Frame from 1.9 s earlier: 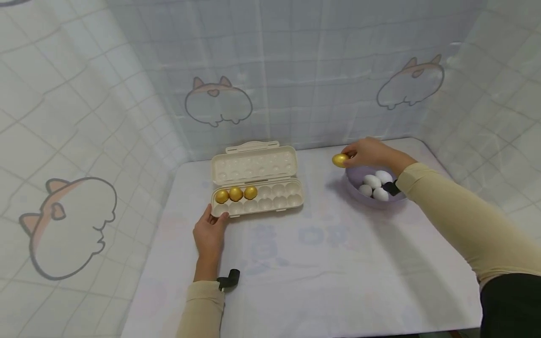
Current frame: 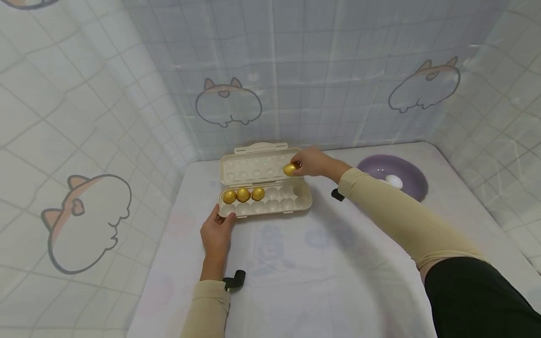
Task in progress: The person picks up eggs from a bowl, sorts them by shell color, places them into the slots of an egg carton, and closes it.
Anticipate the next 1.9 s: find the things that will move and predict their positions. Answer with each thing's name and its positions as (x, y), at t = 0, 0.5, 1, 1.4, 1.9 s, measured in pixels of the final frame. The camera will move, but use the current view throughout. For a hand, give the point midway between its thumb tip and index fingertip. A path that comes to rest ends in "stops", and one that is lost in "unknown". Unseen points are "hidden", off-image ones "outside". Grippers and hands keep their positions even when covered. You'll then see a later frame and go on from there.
gold egg: (291, 169) (278, 181) (272, 193) stops
right hand: (286, 172) (274, 184) (268, 190) (265, 190) (285, 177)

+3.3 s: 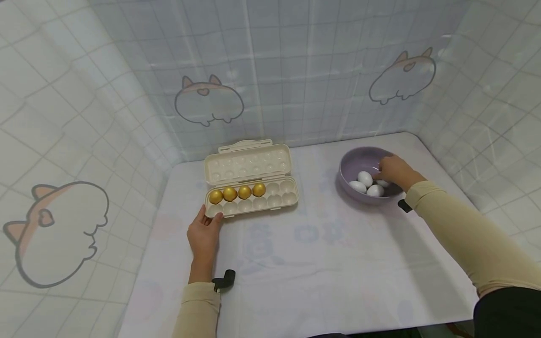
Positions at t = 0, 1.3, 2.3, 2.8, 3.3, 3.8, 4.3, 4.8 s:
white egg: (383, 181) (356, 154) (311, 158) (294, 162) (281, 167) (268, 172) (259, 178) (244, 183)
right hand: (374, 176) (347, 154) (300, 158) (282, 164) (269, 167) (255, 171) (244, 176) (229, 181)

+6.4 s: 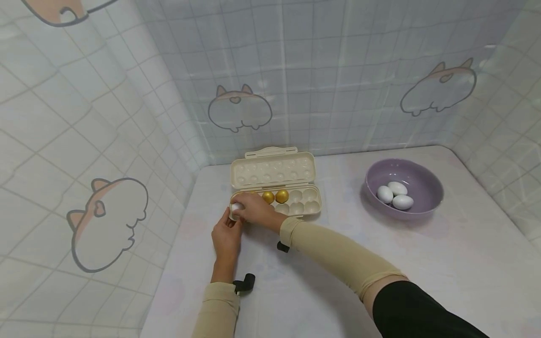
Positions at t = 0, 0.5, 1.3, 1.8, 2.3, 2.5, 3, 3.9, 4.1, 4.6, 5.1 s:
white egg: (397, 189) (397, 189) (397, 189) (397, 189) (393, 185) (391, 183) (390, 173) (350, 161) (340, 163) (317, 168) (299, 174)
right hand: (223, 210) (228, 209) (347, 160) (393, 183) (388, 186) (387, 185) (386, 173) (344, 160) (334, 163) (312, 169) (294, 175)

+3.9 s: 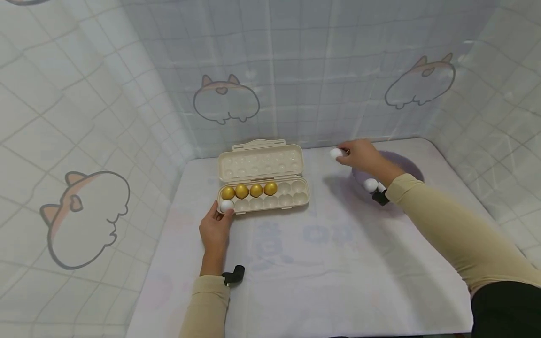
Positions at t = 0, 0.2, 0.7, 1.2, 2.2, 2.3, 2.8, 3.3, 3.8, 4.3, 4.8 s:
white egg: (337, 154) (327, 156) (305, 161) (287, 167) (256, 186) (254, 188) (243, 199) (239, 202) stops
right hand: (331, 153) (321, 156) (300, 162) (282, 169) (248, 188) (246, 191) (238, 201) (231, 204) (230, 205) (246, 187) (326, 157)

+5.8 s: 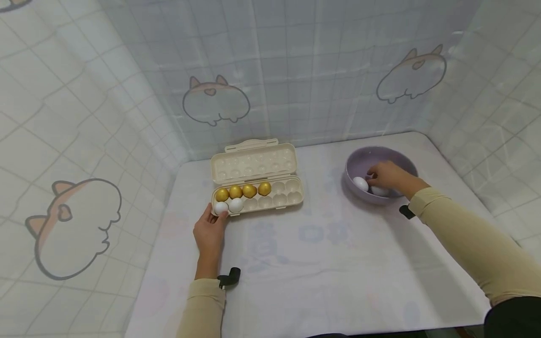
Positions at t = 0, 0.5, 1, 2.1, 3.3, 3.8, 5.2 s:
white egg: (380, 189) (385, 188) (383, 175) (317, 157) (269, 175) (253, 191) (251, 203)
right hand: (363, 180) (378, 192) (373, 174) (306, 157) (256, 177) (240, 195) (252, 192)

